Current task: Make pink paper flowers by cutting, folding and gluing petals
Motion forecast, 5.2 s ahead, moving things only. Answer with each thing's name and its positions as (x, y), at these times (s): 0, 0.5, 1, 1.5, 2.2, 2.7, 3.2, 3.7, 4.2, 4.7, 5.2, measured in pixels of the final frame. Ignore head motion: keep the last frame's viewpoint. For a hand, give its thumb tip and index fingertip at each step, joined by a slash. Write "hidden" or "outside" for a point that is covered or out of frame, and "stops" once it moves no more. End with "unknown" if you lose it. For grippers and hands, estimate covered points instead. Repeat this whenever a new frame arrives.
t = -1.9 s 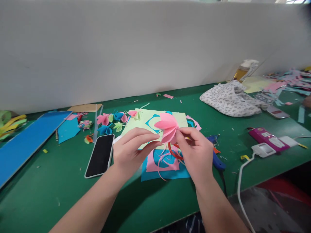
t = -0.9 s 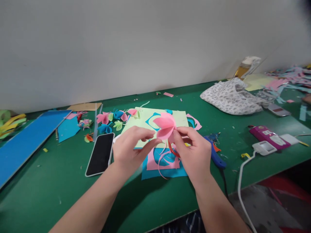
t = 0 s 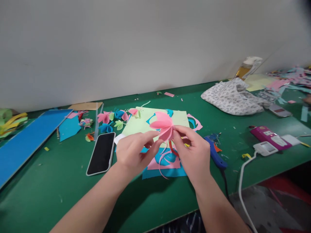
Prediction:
pink folded paper petal: (163, 126) (160, 127) (162, 126) (163, 126) (159, 129) (159, 129) (157, 130) (158, 129) (157, 125) (161, 137) (163, 138)
left hand: (156, 140)/(158, 136) (157, 148)/(159, 147) (155, 146)/(161, 145) (146, 138)/(154, 137) (141, 133)/(147, 134) (146, 136)/(153, 132) (150, 133)/(152, 139) (142, 127)/(146, 120) (153, 132)/(155, 128) (155, 136)/(157, 134) (158, 138)/(160, 137)
right hand: (175, 132)/(170, 129) (172, 135)/(167, 133) (174, 133)/(169, 131) (176, 133)/(170, 130) (173, 135)/(167, 133) (172, 135)/(167, 133) (170, 136)/(164, 134) (171, 135)/(166, 132) (164, 141)/(162, 131) (161, 166)/(167, 121) (159, 170)/(166, 119)

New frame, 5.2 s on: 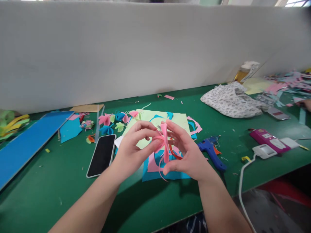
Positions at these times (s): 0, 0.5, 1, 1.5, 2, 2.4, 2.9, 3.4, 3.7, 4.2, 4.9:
pink folded paper petal: (164, 140) (165, 137) (162, 138) (163, 139) (164, 139) (167, 140) (157, 132) (161, 137) (161, 136) (169, 135) (166, 144)
right hand: (160, 171)/(167, 122) (161, 162)/(167, 130) (161, 170)/(169, 121) (166, 166)/(172, 120) (169, 159)/(170, 121) (163, 157)/(167, 123) (171, 140)/(173, 127) (170, 142)/(171, 135) (172, 140)/(173, 131) (177, 139)/(172, 128) (179, 143)/(169, 135)

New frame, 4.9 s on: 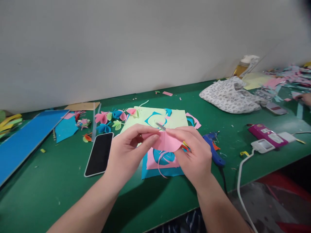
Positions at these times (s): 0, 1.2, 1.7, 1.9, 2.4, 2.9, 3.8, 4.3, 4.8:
pink folded paper petal: (164, 141) (165, 142) (165, 146) (165, 147) (165, 147) (162, 145) (157, 141) (155, 139) (153, 139)
left hand: (157, 137)/(158, 133) (157, 137)/(156, 132) (158, 137)/(157, 140) (159, 137)/(158, 140) (160, 139)/(159, 142) (158, 137)/(156, 140) (154, 132)/(152, 139) (154, 132)/(153, 136) (154, 132)/(156, 135)
right hand: (177, 139)/(166, 132) (176, 141)/(168, 134) (172, 143)/(164, 138) (172, 144)/(165, 139) (172, 143)/(164, 139) (171, 146)/(161, 137) (168, 151)/(158, 131) (158, 158)/(156, 130) (157, 162)/(154, 134)

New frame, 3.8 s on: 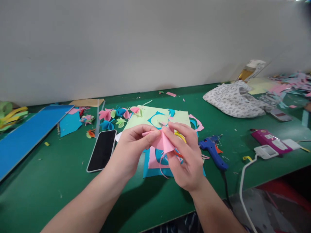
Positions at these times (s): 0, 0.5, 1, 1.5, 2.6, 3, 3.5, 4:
pink folded paper petal: (163, 140) (161, 138) (158, 138) (161, 141) (174, 137) (173, 137) (169, 142) (169, 147)
left hand: (160, 131)/(158, 138) (160, 131)/(159, 136) (159, 131)/(161, 134) (162, 133)/(159, 139) (156, 137)/(165, 128) (159, 138)/(163, 125) (157, 137)/(169, 132) (153, 140)/(168, 136)
right hand: (173, 151)/(165, 131) (164, 158)/(164, 129) (163, 161)/(161, 133) (171, 169)/(165, 142) (181, 136)/(179, 128) (180, 137)/(178, 129) (177, 141)/(172, 133) (178, 144)/(171, 134)

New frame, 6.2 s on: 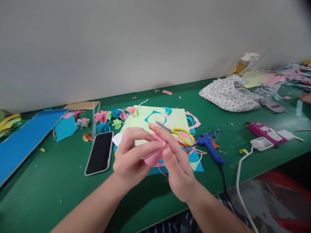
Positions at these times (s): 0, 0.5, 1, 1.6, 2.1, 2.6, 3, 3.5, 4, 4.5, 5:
pink folded paper petal: (155, 150) (158, 144) (165, 150) (164, 153) (165, 155) (159, 151) (163, 150) (161, 151) (166, 145) (173, 135) (174, 135)
left hand: (161, 148)/(165, 147) (147, 137)/(155, 133) (155, 140)/(164, 138) (152, 146)/(161, 144) (152, 147)/(161, 144) (150, 144)/(155, 138) (153, 141)/(161, 137) (153, 143)/(158, 139) (154, 140)/(162, 135) (162, 140)/(167, 132) (168, 144)/(172, 131)
right hand: (161, 153)/(153, 127) (174, 152)/(161, 130) (180, 140)/(166, 136) (175, 148)/(167, 141) (173, 149)/(165, 143) (169, 148)/(163, 137) (173, 146)/(166, 135) (171, 146)/(164, 137) (176, 141)/(169, 133) (180, 135)/(173, 126) (175, 136)/(169, 127)

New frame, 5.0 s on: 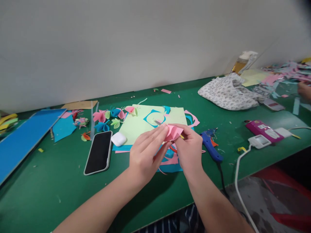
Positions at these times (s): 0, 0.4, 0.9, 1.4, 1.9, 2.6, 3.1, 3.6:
pink folded paper petal: (173, 133) (172, 133) (166, 133) (162, 137) (155, 136) (165, 123) (155, 126) (138, 147)
left hand: (167, 143)/(171, 129) (165, 143)/(171, 129) (155, 135)/(158, 125) (150, 138)/(156, 129) (147, 136)/(151, 128) (150, 131)/(150, 123) (150, 132)/(151, 128) (134, 152)/(134, 150)
right hand: (174, 135)/(168, 125) (171, 135)/(167, 126) (172, 135)/(169, 127) (172, 135)/(166, 131) (162, 144)/(163, 124) (177, 129)/(174, 121) (167, 132)/(163, 128) (139, 158)/(139, 140)

